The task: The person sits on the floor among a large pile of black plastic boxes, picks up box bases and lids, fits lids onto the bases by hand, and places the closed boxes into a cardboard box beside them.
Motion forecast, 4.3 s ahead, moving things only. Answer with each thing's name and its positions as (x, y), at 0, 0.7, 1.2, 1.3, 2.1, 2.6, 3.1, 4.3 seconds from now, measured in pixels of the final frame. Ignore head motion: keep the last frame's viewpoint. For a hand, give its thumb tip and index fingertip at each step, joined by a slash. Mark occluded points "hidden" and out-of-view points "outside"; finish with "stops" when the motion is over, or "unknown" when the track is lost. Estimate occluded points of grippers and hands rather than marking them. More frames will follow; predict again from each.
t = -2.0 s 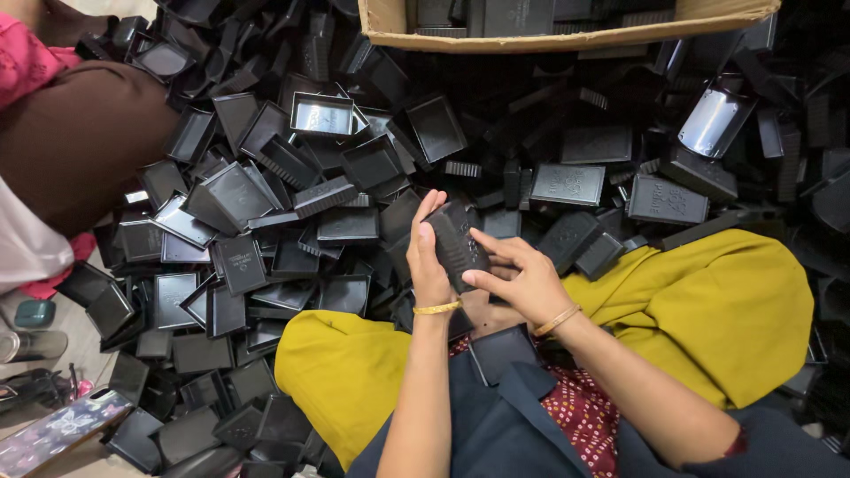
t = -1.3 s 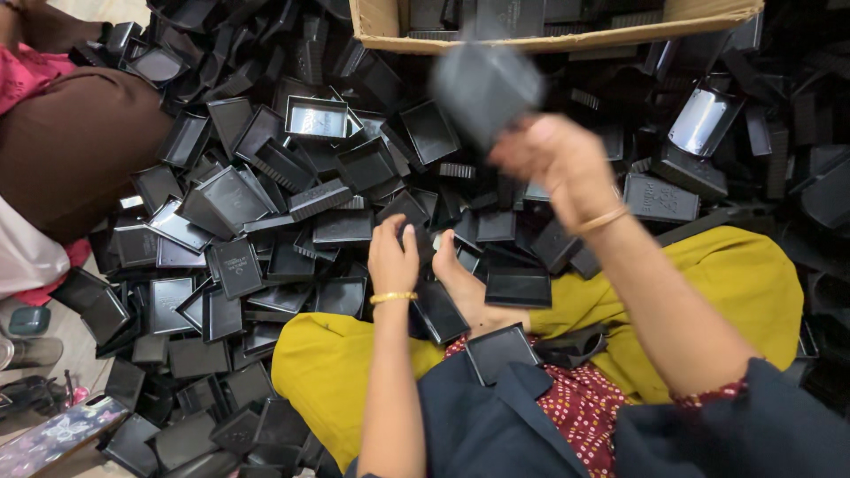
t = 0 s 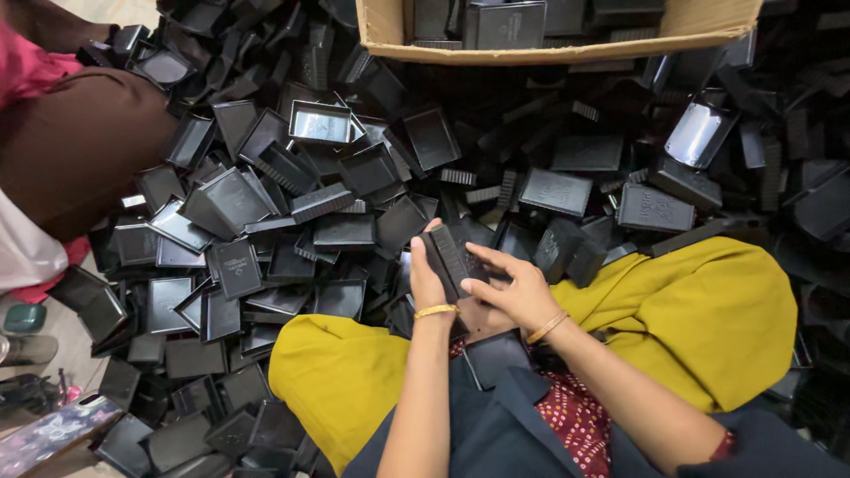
black plastic box lid: (456, 259) (452, 271) (498, 26) (498, 26) (498, 26) hidden hidden hidden
black plastic box base: hidden hidden (466, 232) (471, 229) (457, 267) (454, 291) (462, 246) hidden
black plastic box lid: hidden hidden (504, 289) (508, 289) (469, 267) (462, 286) (464, 241) hidden
left hand: (413, 239)/(436, 221) (398, 236)/(416, 249) (475, 256)/(487, 231) (479, 249)/(492, 223) (463, 249)/(463, 227) (427, 249)/(458, 247) (416, 247)/(425, 257) (399, 220)/(398, 202)
right hand: (467, 291)/(469, 249) (469, 285)/(478, 266) (511, 320)/(501, 287) (516, 310)/(507, 281) (474, 290)/(476, 260) (473, 308)/(466, 274) (478, 251)/(497, 242) (511, 285)/(520, 240)

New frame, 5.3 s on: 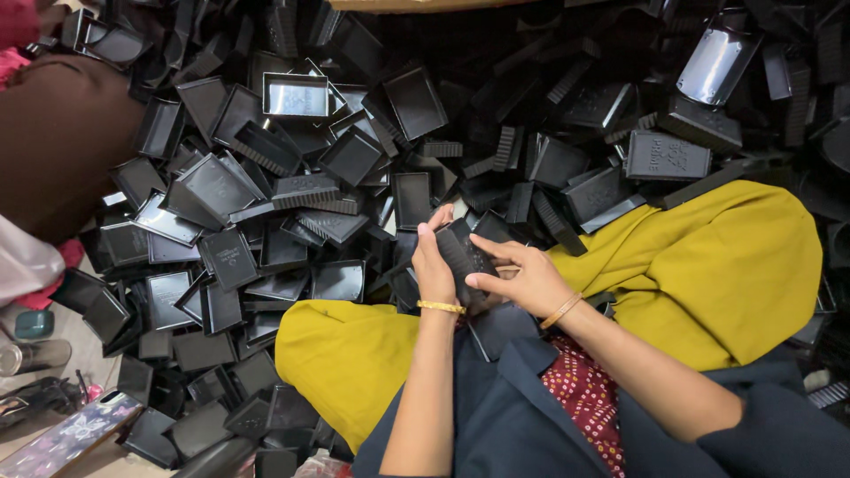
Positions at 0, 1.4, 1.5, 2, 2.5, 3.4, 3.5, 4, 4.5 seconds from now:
black plastic box base: hidden (436, 282) (429, 270) (456, 262) (452, 255) hidden hidden hidden hidden
black plastic box base: hidden hidden hidden hidden hidden (417, 258) (416, 256) (396, 247) (458, 262)
black plastic box lid: hidden hidden hidden hidden hidden hidden hidden (592, 182) (512, 197)
left hand: (420, 225)/(448, 209) (434, 277)/(413, 252) (426, 262)/(412, 232) (415, 228)/(450, 208) (418, 226)/(440, 203) (417, 254)/(415, 246) (413, 249)/(411, 239) (395, 251)/(373, 209) (404, 239)/(438, 220)
right hand: (474, 284)/(475, 241) (544, 159)/(560, 162) (528, 202)/(553, 190) (473, 268)/(483, 235) (475, 276)/(466, 233) (535, 204)/(536, 143) (554, 234)/(539, 180) (579, 212)/(576, 173) (527, 219)/(550, 195)

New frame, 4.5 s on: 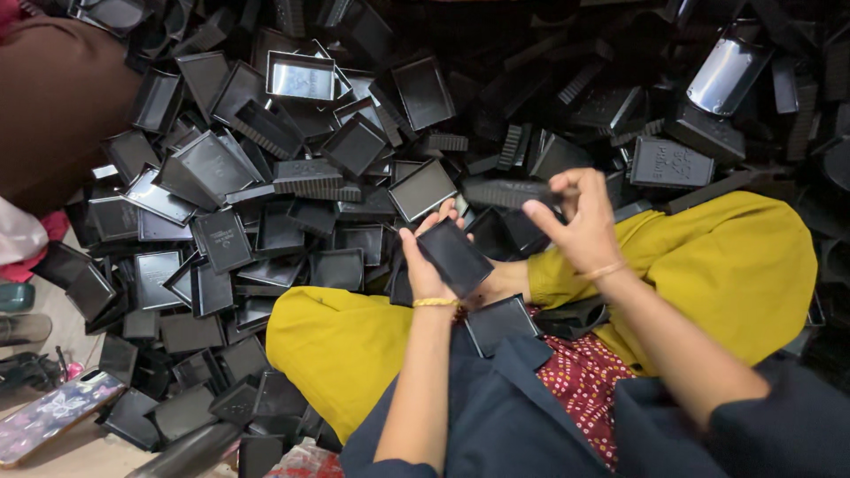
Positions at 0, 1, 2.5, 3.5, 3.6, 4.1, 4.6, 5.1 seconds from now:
black plastic box base: (453, 258) (476, 261) (430, 254) (455, 153) (537, 15) hidden hidden hidden
black plastic box lid: (511, 195) (482, 249) (439, 249) (457, 148) (537, 13) hidden hidden hidden
black plastic box base: hidden hidden hidden hidden hidden (347, 255) (366, 270) (391, 269)
black plastic box lid: hidden hidden hidden hidden hidden (417, 204) (465, 269) (447, 274)
left hand: (400, 231)/(436, 214) (433, 224)/(447, 224) (393, 228)/(419, 209) (410, 232)/(404, 224) (428, 237)/(419, 218) (329, 265)/(304, 233) (345, 268)/(321, 242) (340, 249)/(368, 227)
right hand: (525, 219)/(550, 195) (493, 277)/(484, 255) (445, 287)/(450, 240) (482, 183)/(475, 175) (579, 77)/(538, 82) (418, 236)/(404, 219) (495, 288)/(465, 260) (439, 310)/(460, 264)

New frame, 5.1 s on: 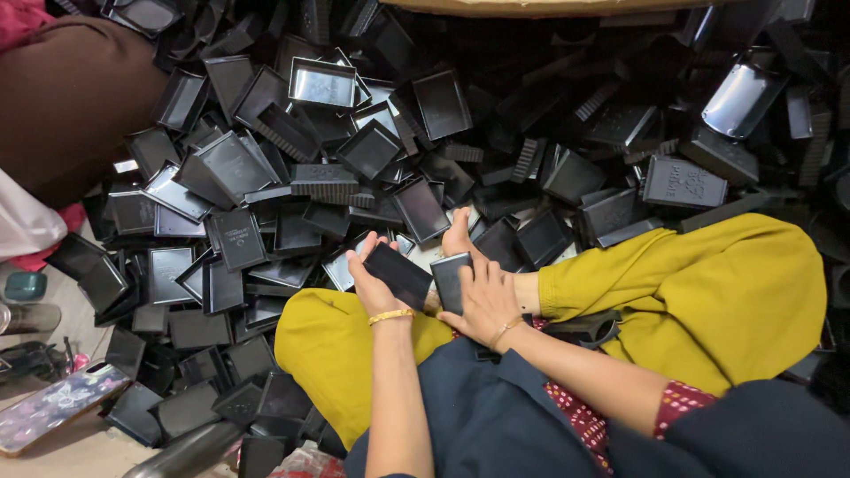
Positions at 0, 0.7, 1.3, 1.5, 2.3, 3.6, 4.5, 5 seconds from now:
black plastic box base: (397, 275) (447, 279) (459, 269) (457, 279) (535, 71) hidden hidden hidden
black plastic box lid: (453, 283) (457, 273) (471, 264) (467, 273) (538, 65) hidden hidden hidden
black plastic box base: hidden hidden hidden hidden hidden (474, 265) (489, 282) (485, 269)
black plastic box lid: hidden hidden hidden hidden hidden (486, 260) (496, 278) (494, 264)
left hand: (348, 253)/(376, 232) (409, 237)/(443, 227) (419, 234)/(455, 225) (414, 232)/(451, 221) (471, 231)/(458, 221) (433, 230)/(467, 217) (455, 230)/(478, 240) (444, 232)/(458, 211)
right hand: (443, 318)/(466, 273) (466, 306)/(460, 255) (483, 293)/(473, 241) (479, 305)/(469, 256) (585, 104)/(575, 106) (482, 286)/(495, 224) (504, 283)/(479, 262) (500, 288)/(508, 248)

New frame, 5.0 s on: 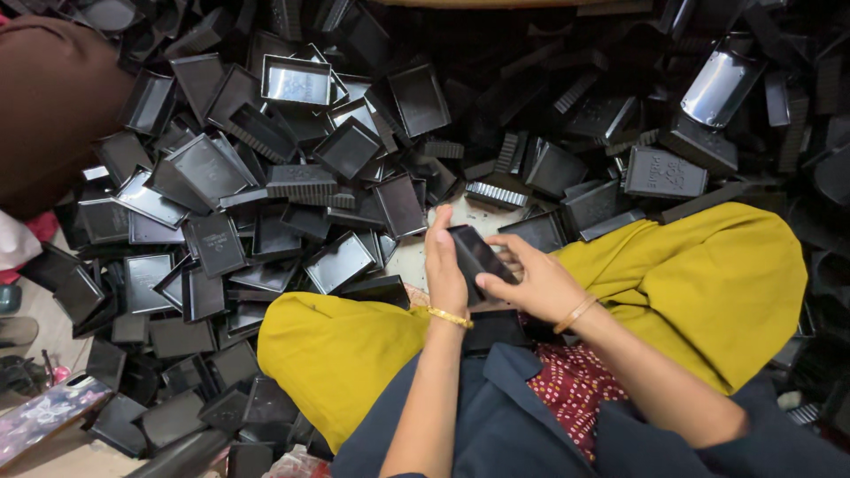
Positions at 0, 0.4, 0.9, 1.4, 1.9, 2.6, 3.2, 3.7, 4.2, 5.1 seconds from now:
black plastic box base: (473, 266) (463, 261) (466, 282) hidden hidden hidden hidden hidden hidden hidden
black plastic box lid: (482, 260) (475, 255) (468, 274) hidden hidden hidden hidden hidden hidden hidden
black plastic box base: (340, 262) (340, 262) (340, 262) (350, 263) (443, 259) (456, 267) (466, 189) hidden hidden hidden
black plastic box lid: hidden hidden hidden hidden (505, 224) (465, 261) (469, 184) hidden hidden hidden
black plastic box base: hidden hidden hidden hidden hidden hidden hidden (459, 188) (401, 239) (473, 248)
black plastic box lid: hidden hidden hidden hidden hidden hidden hidden (541, 183) (501, 202) (485, 247)
left hand: (431, 230)/(444, 208) (427, 233)/(453, 205) (415, 230)/(427, 243) (379, 274)/(378, 279) (423, 242)/(410, 212) (416, 238)/(443, 211) (427, 226)/(444, 221) (452, 208)/(441, 205) (397, 249)/(398, 215) (461, 239)/(465, 208)
right hand: (489, 284)/(496, 243) (480, 286)/(484, 234) (478, 294)/(481, 267) (507, 125)/(516, 94) (526, 234)/(530, 194) (470, 301)/(469, 253) (484, 202)/(517, 198) (550, 219)/(532, 165) (503, 242)/(516, 179) (487, 259)/(495, 223)

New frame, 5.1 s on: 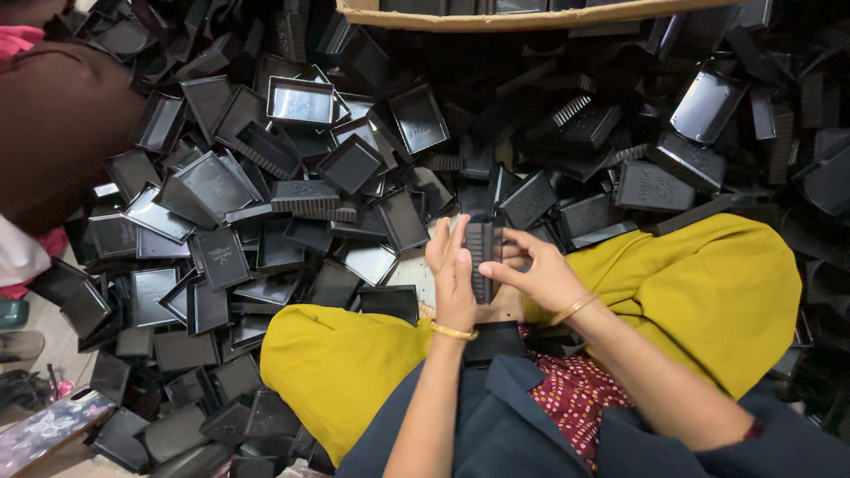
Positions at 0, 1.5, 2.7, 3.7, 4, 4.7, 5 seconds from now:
black plastic box base: (473, 260) (472, 299) hidden hidden hidden hidden hidden
black plastic box lid: (485, 259) (477, 289) hidden hidden hidden hidden hidden
black plastic box base: hidden hidden (427, 285) (458, 281) (463, 294) hidden hidden
black plastic box lid: hidden hidden (521, 232) (466, 275) (468, 288) hidden hidden
black plastic box base: hidden hidden hidden hidden (476, 244) (482, 252) (443, 259)
black plastic box lid: hidden hidden (539, 150) (539, 150) (539, 150) (534, 164) (481, 234)
left hand: (461, 251)/(465, 221) (433, 257)/(433, 272) (374, 262)/(405, 236) (425, 251)/(448, 226) (428, 253)/(421, 275) (483, 261)/(477, 236) (410, 250)/(418, 225)
right hand: (487, 270)/(495, 235) (486, 316)/(488, 299) (520, 218)/(518, 207) (467, 292)/(466, 245) (471, 310)/(480, 288) (554, 176)/(546, 160) (508, 228)/(505, 181)

